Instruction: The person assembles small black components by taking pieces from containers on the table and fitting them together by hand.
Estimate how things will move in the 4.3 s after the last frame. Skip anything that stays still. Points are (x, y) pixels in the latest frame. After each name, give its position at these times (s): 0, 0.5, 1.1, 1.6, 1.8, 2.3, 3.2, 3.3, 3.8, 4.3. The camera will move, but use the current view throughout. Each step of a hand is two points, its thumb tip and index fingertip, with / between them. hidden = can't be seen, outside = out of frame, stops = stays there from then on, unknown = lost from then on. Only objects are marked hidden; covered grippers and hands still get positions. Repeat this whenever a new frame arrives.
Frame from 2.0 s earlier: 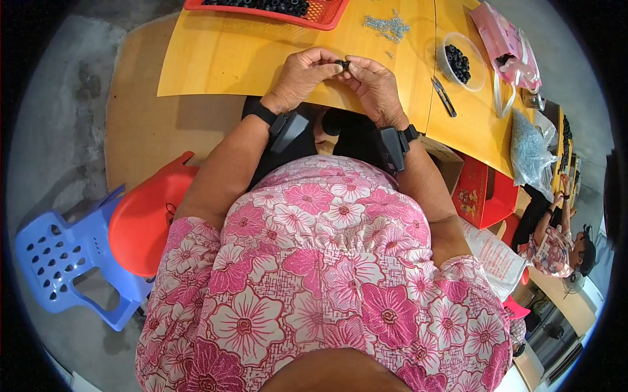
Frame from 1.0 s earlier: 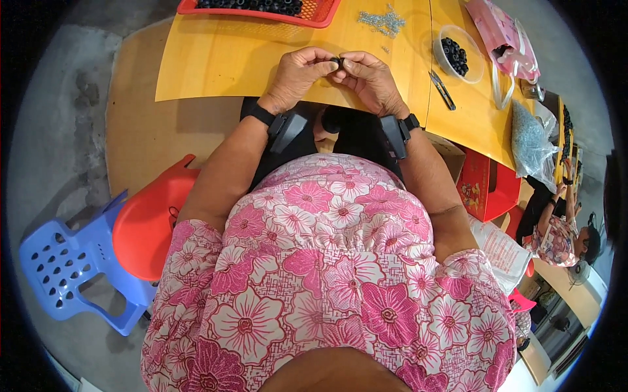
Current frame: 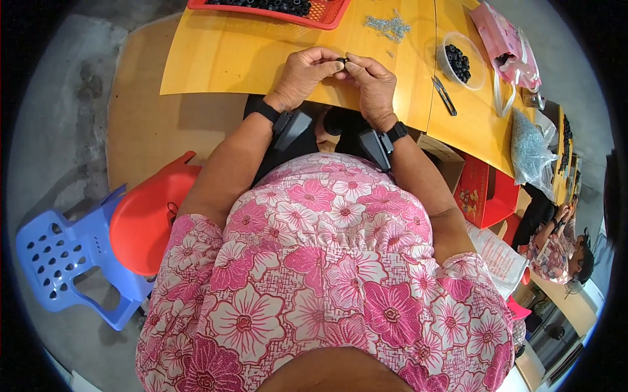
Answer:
right hand: (349, 65)/(347, 58) (350, 65)/(348, 60) (354, 60)/(349, 58) stops

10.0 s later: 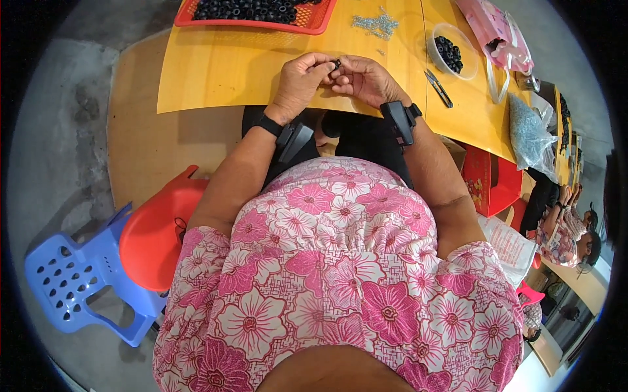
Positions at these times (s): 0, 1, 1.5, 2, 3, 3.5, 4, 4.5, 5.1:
right hand: (345, 58)/(332, 65) (344, 59)/(338, 64) (344, 61)/(336, 67) (342, 63)/(330, 74) (338, 71)/(328, 72) (333, 78)/(332, 69) stops

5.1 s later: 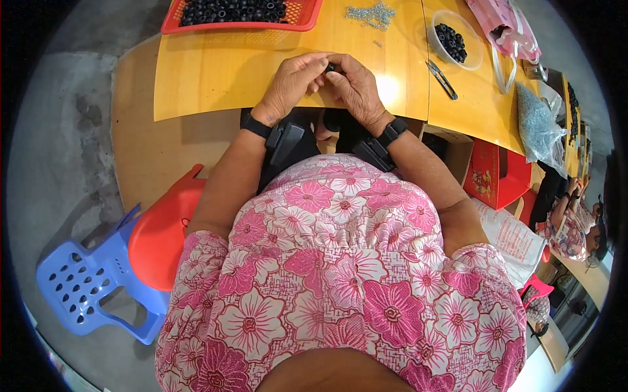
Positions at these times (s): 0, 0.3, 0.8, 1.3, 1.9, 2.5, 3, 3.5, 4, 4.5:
small black plastic component: (332, 68) (330, 69) (331, 67) (331, 67) (334, 65) (340, 56) (336, 58) (336, 57) (334, 60) hidden
left hand: (325, 65)/(333, 61) (325, 64)/(334, 60) (333, 74)/(337, 63) (334, 75)/(336, 65) (337, 74)/(338, 64) (335, 67)/(338, 52) stops
right hand: (331, 74)/(327, 63) (327, 76)/(324, 61) (330, 74)/(327, 63) (332, 73)/(327, 64) (335, 71)/(332, 63) (348, 56)/(339, 64) (346, 51)/(333, 63) (344, 51)/(331, 63) (343, 54)/(332, 67) (339, 64)/(329, 69)

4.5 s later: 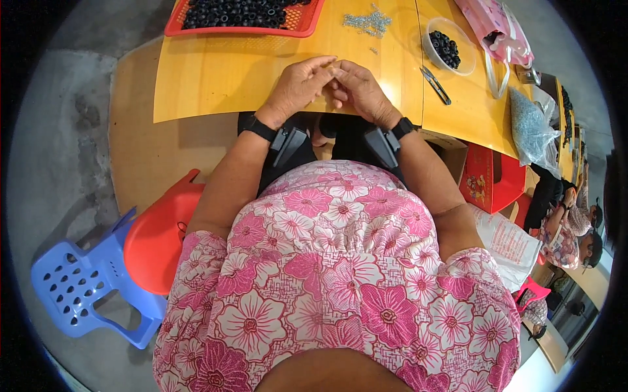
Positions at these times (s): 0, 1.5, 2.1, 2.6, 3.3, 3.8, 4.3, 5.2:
right hand: (336, 71)/(326, 76) (342, 60)/(328, 72) (338, 62)/(328, 72) (336, 66)/(328, 64) stops

